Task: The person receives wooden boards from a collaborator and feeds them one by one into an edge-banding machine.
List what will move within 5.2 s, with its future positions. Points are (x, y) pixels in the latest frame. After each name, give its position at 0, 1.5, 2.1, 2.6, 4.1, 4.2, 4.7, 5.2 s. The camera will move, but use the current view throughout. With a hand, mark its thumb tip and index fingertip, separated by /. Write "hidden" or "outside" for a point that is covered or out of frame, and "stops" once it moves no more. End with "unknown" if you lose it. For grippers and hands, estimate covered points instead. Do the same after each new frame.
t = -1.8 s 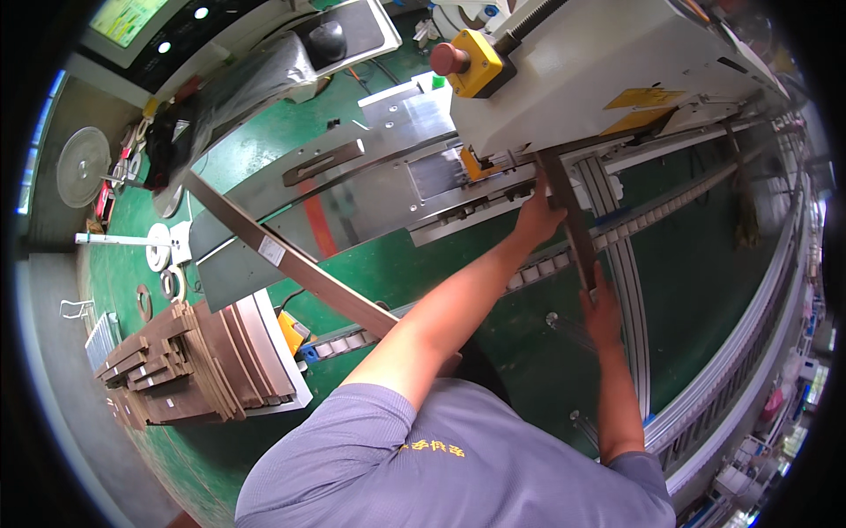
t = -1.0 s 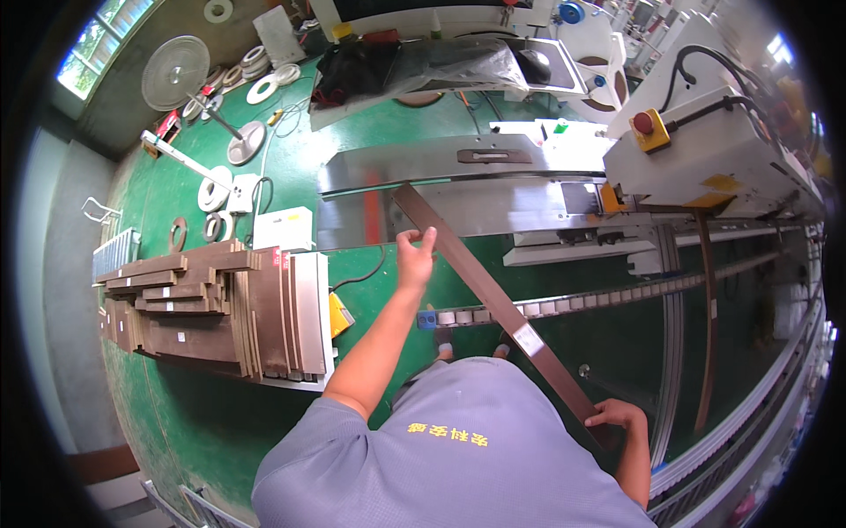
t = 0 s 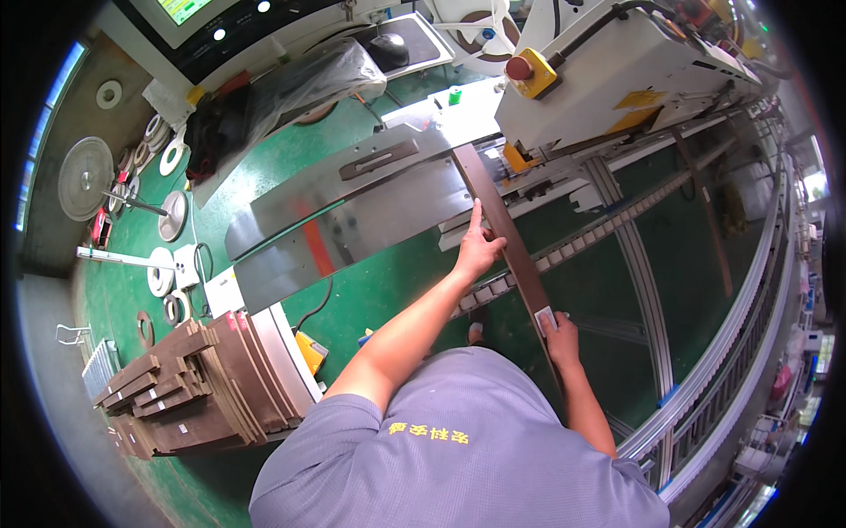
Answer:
narrow brown wooden board: (525, 277) (637, 198) hidden hidden hidden hidden hidden hidden
narrow brown wooden board: (156, 392) (156, 392) (156, 392) (156, 392) (163, 408) (163, 409) (180, 408) (194, 412)
left hand: (503, 241)/(473, 202) (426, 216)/(417, 204) (246, 401)/(223, 406) (250, 421)/(224, 415) (222, 380)/(213, 404) (222, 380)/(214, 403) (259, 378)/(248, 399) (226, 384)/(227, 402)
right hand: (542, 315)/(549, 323) (544, 257)/(549, 231) (392, 306)/(373, 286) (406, 302)/(396, 285) (402, 307)/(393, 289) (406, 307)/(396, 289) (409, 303)/(398, 286) (292, 349)/(272, 332)

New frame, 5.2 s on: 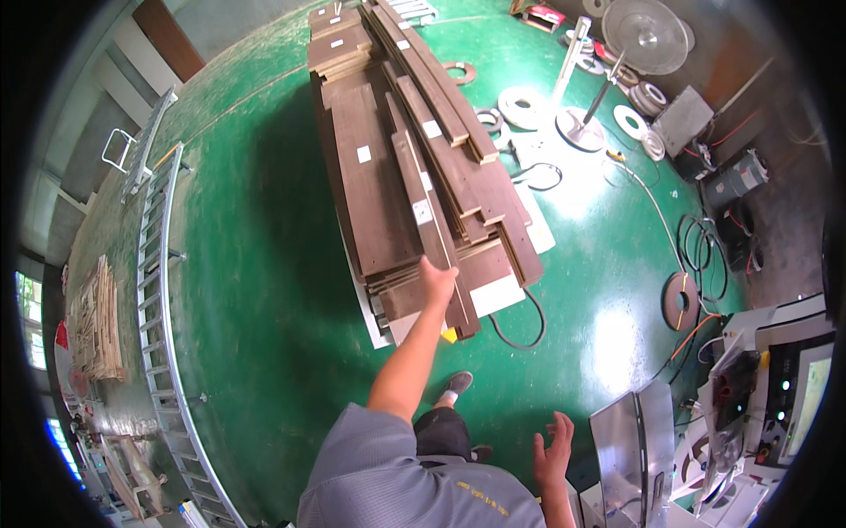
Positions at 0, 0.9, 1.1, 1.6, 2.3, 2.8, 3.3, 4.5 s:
narrow brown wooden board: (427, 227) outside outside outside outside outside hidden hidden
narrow brown wooden board: (430, 189) (430, 189) (430, 189) (430, 189) (430, 189) (430, 189) (423, 210) (591, 498)
left hand: (457, 270)/(425, 254) outside/(597, 515) outside outside/(605, 525) outside outside (453, 291)/(434, 291) (577, 422)/(576, 419)
right hand: (539, 438)/(557, 414) outside outside outside outside outside outside/(595, 523) outside

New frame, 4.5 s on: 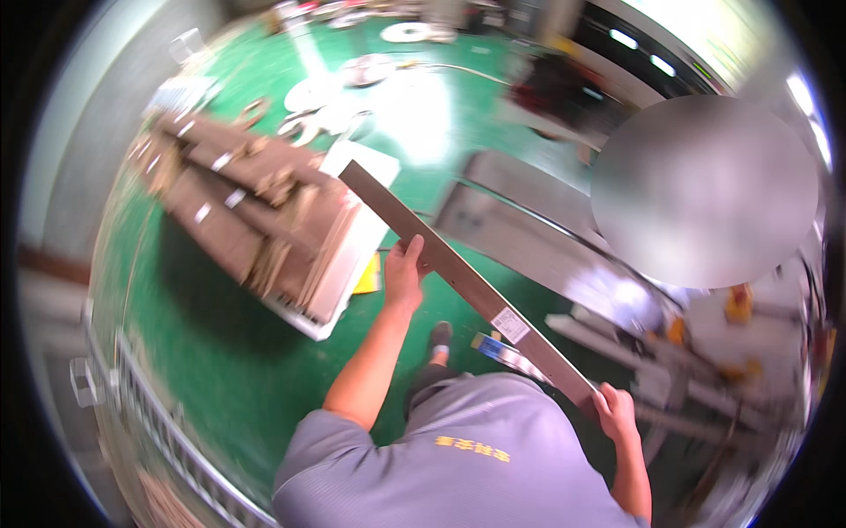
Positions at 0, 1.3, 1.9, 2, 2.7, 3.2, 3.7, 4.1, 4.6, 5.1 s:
narrow brown wooden board: (469, 284) (656, 374) (677, 382) (680, 386) (745, 443) stops
narrow brown wooden board: (251, 211) (251, 211) (251, 211) (251, 211) (251, 211) (252, 225) (279, 253) (373, 271) (633, 363) (650, 374)
left hand: (420, 242)/(425, 243) (620, 360)/(624, 317) (637, 374)/(645, 334) (645, 377)/(653, 338) (483, 243)/(475, 240) (314, 262)/(314, 267) (442, 321)/(447, 314) (323, 257)/(347, 243) (610, 350)/(607, 341) (620, 363)/(623, 317)
right hand: (591, 393)/(597, 400) (603, 380)/(632, 356) (627, 383)/(654, 360) (635, 387)/(661, 364) (643, 394)/(665, 382) (549, 329)/(555, 290) (400, 285)/(415, 282) (562, 357)/(576, 359) (569, 446)/(603, 428) (589, 412)/(624, 395)

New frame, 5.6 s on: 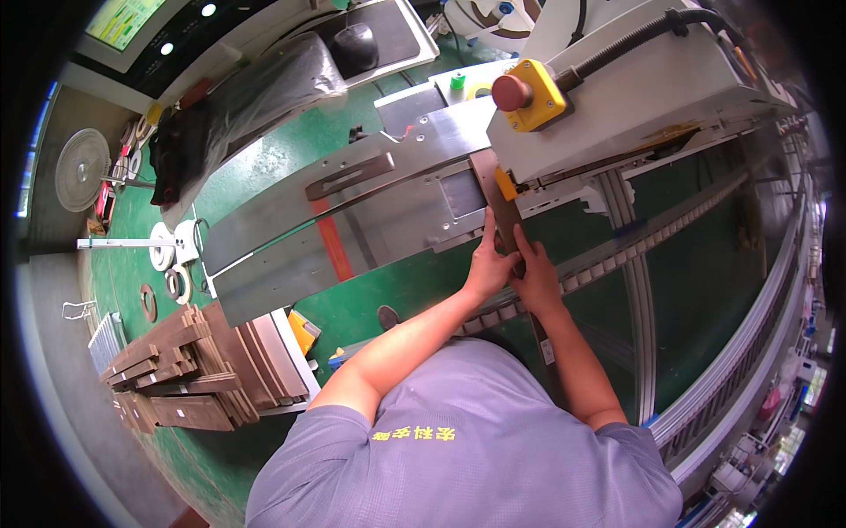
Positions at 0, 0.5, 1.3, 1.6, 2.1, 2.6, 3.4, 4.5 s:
narrow brown wooden board: (526, 277) (601, 260) (738, 251) (738, 251) (738, 251) (738, 251) (738, 251) hidden
narrow brown wooden board: (182, 387) (182, 387) (197, 402) (190, 403) (202, 433) (232, 391) (472, 341) (619, 243)
left hand: (517, 257)/(486, 209) (583, 223)/(553, 178) (252, 369)/(261, 372) (255, 368)/(258, 369) (326, 380)/(334, 367) (316, 307)/(327, 298) (495, 257)/(457, 213) (551, 231)/(553, 203)
right hand: (512, 273)/(520, 226) (577, 238)/(585, 197) (441, 314)/(422, 284) (349, 342)/(325, 323) (304, 354)/(324, 345) (476, 370)/(481, 330) (500, 307)/(519, 263) (616, 218)/(630, 192)

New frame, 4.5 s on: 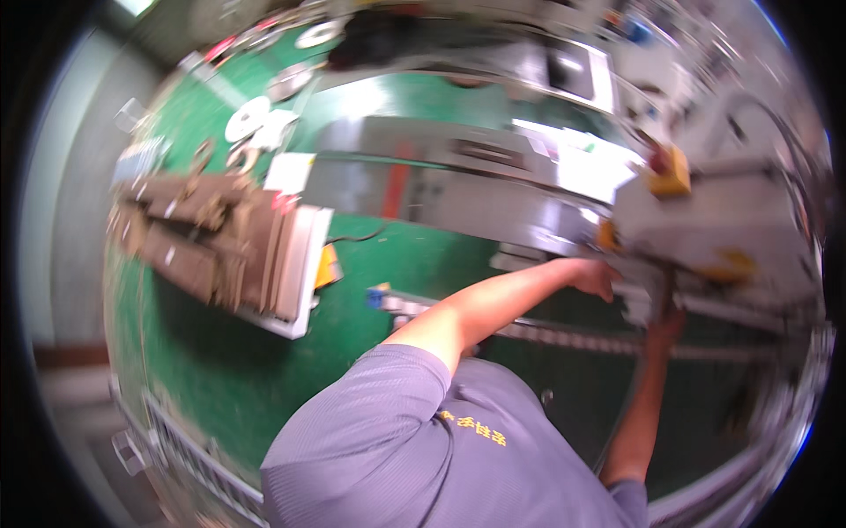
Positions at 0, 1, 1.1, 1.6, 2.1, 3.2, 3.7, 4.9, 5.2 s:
narrow brown wooden board: (657, 330) hidden hidden hidden (732, 393) hidden hidden hidden hidden
narrow brown wooden board: hidden (184, 259) (196, 261) (244, 253) (512, 319) (629, 322) (658, 332) hidden hidden
narrow brown wooden board: hidden hidden (180, 249) hidden hidden hidden hidden (238, 253) (240, 262)
left hand: (608, 295)/(619, 276) (319, 273)/(325, 267) (331, 288)/(337, 280) (268, 217)/(276, 215) (536, 287)/(524, 240) (611, 293)/(605, 252) (582, 266)/(592, 261) (333, 295)/(344, 289) (272, 277)/(286, 268)
right hand: (656, 319)/(678, 302) (292, 254)/(303, 232) (291, 258)/(307, 247) (465, 362)/(481, 346) (488, 415)/(528, 401) (599, 311)/(629, 278) (649, 320)/(672, 307) (292, 259)/(306, 253) (368, 284)/(387, 284)

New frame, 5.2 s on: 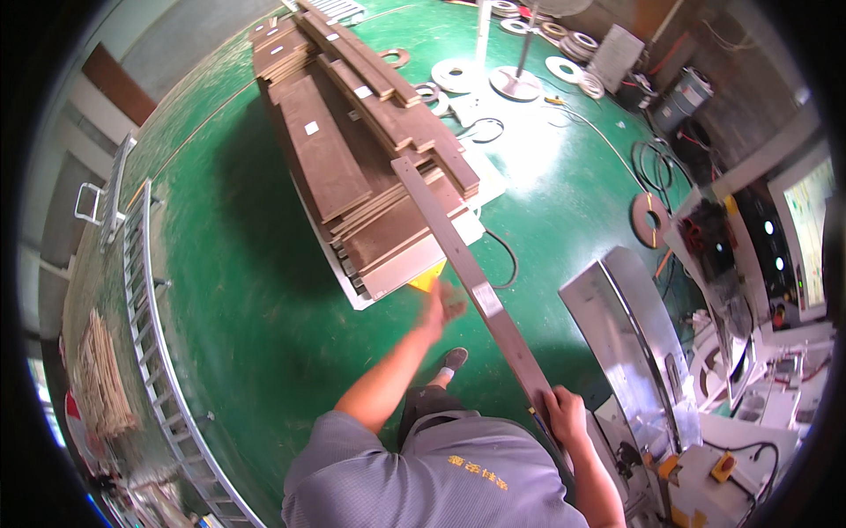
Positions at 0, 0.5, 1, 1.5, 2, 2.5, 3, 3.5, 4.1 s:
narrow brown wooden board: (476, 280) (605, 435) (591, 484) (598, 479) (605, 502) outside hidden hidden hidden
narrow brown wooden board: (371, 103) (371, 103) (371, 103) (371, 103) (371, 103) (371, 103) (369, 105) (396, 147) (609, 367)
left hand: (441, 283)/(459, 288) (615, 422)/(616, 410) (622, 453)/(640, 427) (618, 462)/(633, 435) (628, 486)/(646, 463) (623, 452)/(628, 447) (404, 145)/(383, 153) (451, 234)/(445, 233) (575, 332)/(576, 319)
right hand: (546, 393)/(551, 400) (553, 510)/(544, 510) (550, 515)/(564, 518) (602, 471)/(632, 463) (613, 492)/(641, 486) (614, 505)/(627, 511) (566, 429)/(589, 417) (489, 254)/(507, 232) (562, 444)/(574, 443)

